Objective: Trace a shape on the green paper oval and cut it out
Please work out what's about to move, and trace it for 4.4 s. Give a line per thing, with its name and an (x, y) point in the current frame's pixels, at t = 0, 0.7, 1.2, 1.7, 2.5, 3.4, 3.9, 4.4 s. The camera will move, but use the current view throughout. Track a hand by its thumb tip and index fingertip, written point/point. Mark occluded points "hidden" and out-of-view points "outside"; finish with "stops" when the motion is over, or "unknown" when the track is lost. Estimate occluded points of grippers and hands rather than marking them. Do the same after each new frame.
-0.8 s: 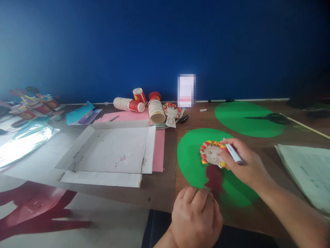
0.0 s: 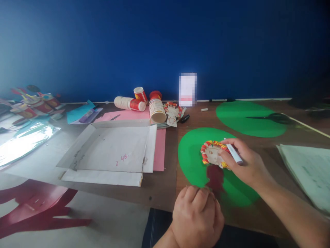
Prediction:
paper doll with red-yellow headdress and maroon body: (215, 162) (215, 162) (215, 162) (215, 162) (223, 162) (234, 160) stops
white marker pen: (234, 153) (233, 153) (233, 153) (233, 153) (244, 150) hidden hidden (278, 194)
left hand: (213, 200)/(216, 197) (214, 200)/(217, 192) (212, 195)/(215, 185) (212, 195)/(215, 186) (212, 196)/(215, 186) (210, 196)/(215, 184) stops
right hand: (222, 150)/(222, 145) (221, 150)/(221, 145) (221, 151)/(221, 145) (221, 151)/(220, 145) (230, 148)/(229, 142) unknown

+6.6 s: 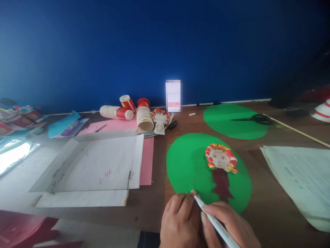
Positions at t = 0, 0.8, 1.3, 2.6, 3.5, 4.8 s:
white marker pen: (218, 225) (230, 201) (224, 192) (226, 212) (215, 222) (217, 224)
left hand: (204, 211)/(202, 201) (198, 207)/(203, 198) (198, 207)/(203, 197) (198, 208)/(204, 199) (201, 211)/(201, 200) (198, 208)/(202, 201)
right hand: (207, 213)/(204, 208) (211, 191)/(211, 190) (208, 181)/(208, 183) (211, 199)/(208, 195) (208, 215)/(203, 203) (206, 213)/(202, 204)

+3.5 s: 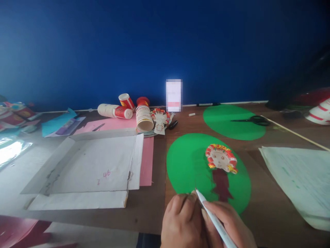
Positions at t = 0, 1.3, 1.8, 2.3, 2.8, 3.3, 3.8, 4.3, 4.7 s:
white marker pen: (217, 223) (218, 224) (218, 224) (220, 224) (220, 225) (220, 225) (230, 205) (224, 193) (221, 198)
right hand: (209, 215)/(204, 203) (206, 214)/(203, 204) (207, 214)/(203, 204) (207, 214)/(203, 204) (207, 213)/(202, 203) (206, 212)/(202, 202) (211, 191)/(208, 189) (209, 185)/(207, 184) (209, 187)/(206, 185)

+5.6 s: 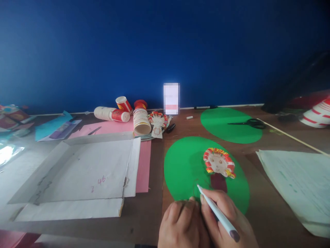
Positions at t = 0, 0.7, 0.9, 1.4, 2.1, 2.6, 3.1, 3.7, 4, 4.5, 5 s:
white marker pen: (218, 212) (219, 210) (220, 209) (220, 206) (219, 209) (220, 205) (219, 206) (219, 205) (219, 204) (219, 204) (214, 211)
right hand: (205, 200)/(201, 196) (207, 198)/(202, 195) (208, 196)/(204, 194) (205, 194)/(203, 193) (207, 197)/(203, 194) (208, 195)/(204, 192) (206, 195)/(203, 193) (207, 195)/(203, 192) (206, 193)/(203, 192) (205, 194)/(203, 193) (204, 200)/(201, 196)

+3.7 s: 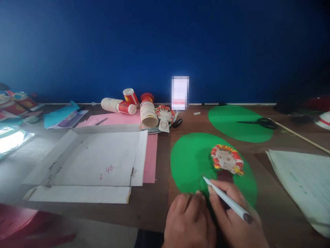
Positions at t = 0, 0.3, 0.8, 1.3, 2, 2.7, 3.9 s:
white marker pen: (227, 200) (228, 199) (227, 199) (221, 205) (217, 212) (217, 225) (218, 226)
right hand: (215, 189)/(211, 187) (214, 188)/(211, 186) (214, 188)/(211, 187) (212, 194)/(208, 190) (217, 211)/(208, 190) (215, 219)/(209, 211) (213, 214)/(208, 208)

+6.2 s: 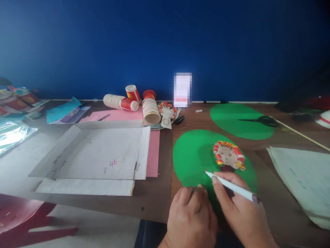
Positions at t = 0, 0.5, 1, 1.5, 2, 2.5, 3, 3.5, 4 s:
white marker pen: (233, 187) (233, 189) (232, 193) (233, 200) (233, 203) (229, 208) stops
right hand: (217, 177)/(215, 179) (216, 178)/(214, 180) (216, 182)/(214, 183) (218, 188)/(214, 188) (219, 188)/(215, 190) (215, 194)/(212, 193) (214, 197)/(211, 194) stops

